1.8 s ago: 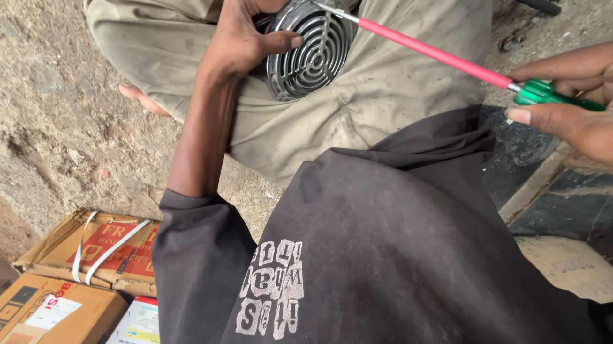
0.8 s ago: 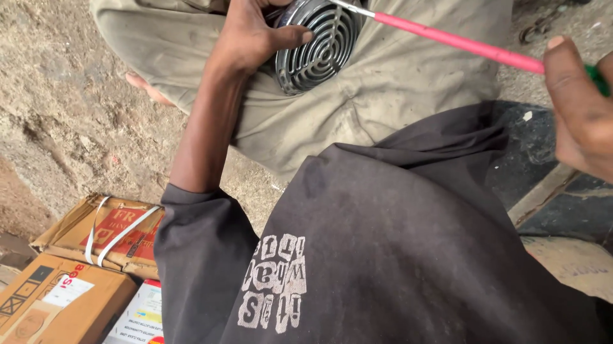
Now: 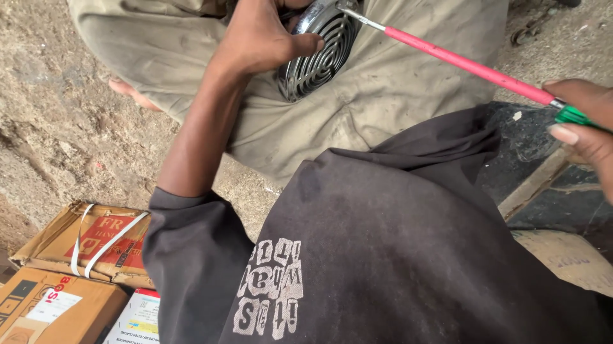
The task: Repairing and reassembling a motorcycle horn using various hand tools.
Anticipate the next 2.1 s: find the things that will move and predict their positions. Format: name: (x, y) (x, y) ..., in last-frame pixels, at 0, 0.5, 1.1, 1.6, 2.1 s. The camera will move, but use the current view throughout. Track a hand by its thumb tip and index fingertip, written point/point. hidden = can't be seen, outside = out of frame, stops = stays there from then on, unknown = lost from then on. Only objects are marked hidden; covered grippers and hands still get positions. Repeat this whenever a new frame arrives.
round motorcycle horn with chrome grille: (318, 50) (307, 65) (315, 40) (332, 63) (333, 71)
long screwdriver with pink shaft and green handle: (479, 70) (470, 76) (423, 93) (394, 70) (366, 48)
left hand: (319, 47)/(313, 18) (301, 41)/(309, 5) (299, 78)/(282, 29) (323, 97)/(314, 54) (310, 90)/(331, 57)
right hand: (549, 121)/(543, 87) (541, 138)/(521, 112) (526, 135)/(497, 107) unknown

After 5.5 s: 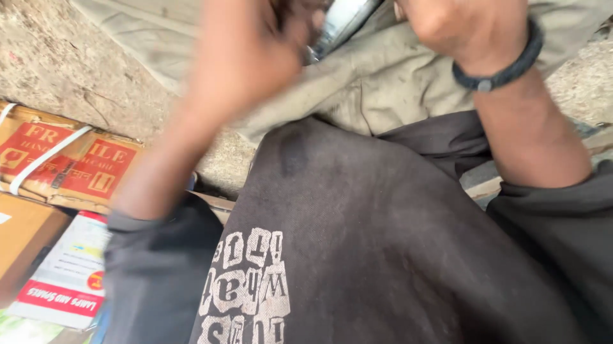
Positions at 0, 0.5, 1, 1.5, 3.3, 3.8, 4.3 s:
round motorcycle horn with chrome grille: hidden (420, 9) (430, 14) (428, 12) hidden hidden (399, 84)
long screwdriver with pink shaft and green handle: hidden outside outside outside hidden hidden (487, 74)

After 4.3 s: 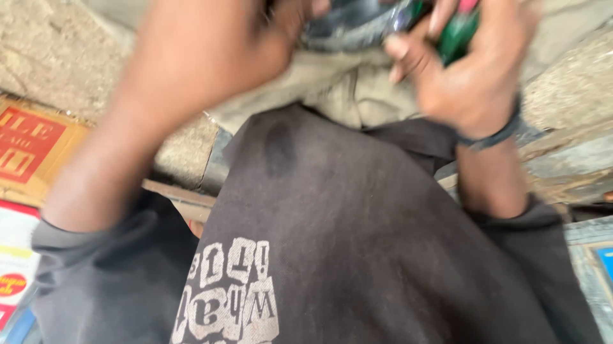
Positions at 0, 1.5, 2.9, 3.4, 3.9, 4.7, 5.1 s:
round motorcycle horn with chrome grille: (356, 21) outside (280, 18) (284, 48) (300, 24) outside outside
long screwdriver with pink shaft and green handle: (463, 19) outside outside outside outside outside outside
left hand: (294, 9)/(295, 11) (348, 22)/outside outside/(387, 2) unknown
right hand: (388, 16)/(405, 19) outside outside (396, 32)/outside (388, 16)/outside outside (346, 5)/outside

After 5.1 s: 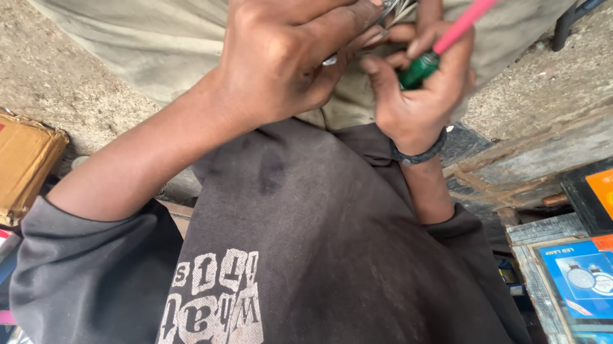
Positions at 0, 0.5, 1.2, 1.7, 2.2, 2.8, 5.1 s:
round motorcycle horn with chrome grille: (393, 11) (374, 5) outside outside outside outside hidden
long screwdriver with pink shaft and green handle: (460, 29) (457, 8) outside outside outside outside (412, 124)
left hand: (332, 37)/(364, 17) (344, 30)/(353, 12) (329, 52)/(351, 7) (378, 51)/(350, 24) (317, 37)/(314, 11) outside unknown
right hand: (371, 49)/(415, 38) (347, 26)/(409, 15) (352, 46)/(420, 39) (363, 46)/(432, 10) (345, 32)/outside (342, 26)/outside (408, 194)/(430, 146)

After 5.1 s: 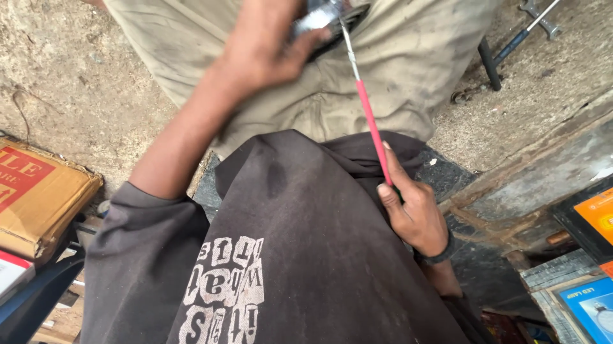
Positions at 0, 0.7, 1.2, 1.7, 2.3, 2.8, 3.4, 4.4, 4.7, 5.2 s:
round motorcycle horn with chrome grille: hidden (290, 5) outside outside outside outside outside outside outside outside
long screwdriver with pink shaft and green handle: (373, 126) (403, 91) (427, 55) outside outside outside (370, 6) (374, 16) (408, 28) (441, 165)
right hand: (377, 185)/(389, 143) (431, 133)/(422, 95) (371, 45)/(364, 32) outside/(342, 14) outside outside outside outside (319, 37)/(320, 36) (449, 210)/(437, 187)

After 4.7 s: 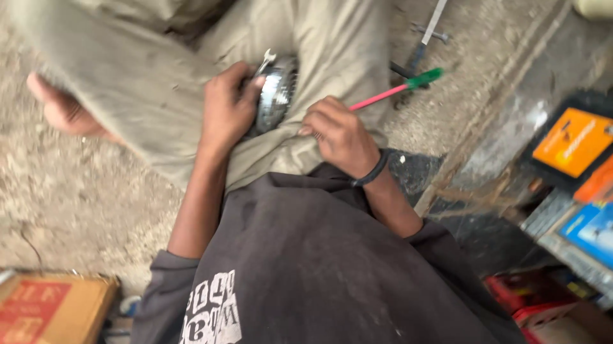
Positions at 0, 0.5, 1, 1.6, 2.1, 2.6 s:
round motorcycle horn with chrome grille: (274, 94) (270, 91) (266, 87) (253, 78) (252, 84) (258, 72)
long screwdriver with pink shaft and green handle: (374, 99) (443, 192) (392, 159) (278, 85) (287, 86) (290, 78)
small open-end wrench: (262, 65) (256, 65) (252, 66) (244, 67) (237, 68) hidden
left hand: (261, 82)/(254, 76) (256, 76)/(252, 70) (250, 81)/(247, 70) (264, 88)/(236, 75) (261, 90)/(231, 72) (271, 83)/(239, 76)
right hand: (310, 126)/(311, 126) (467, 224)/(448, 209) (379, 166)/(394, 158) (292, 161)/(292, 146) (295, 146)/(287, 120) (299, 129)/(288, 109)

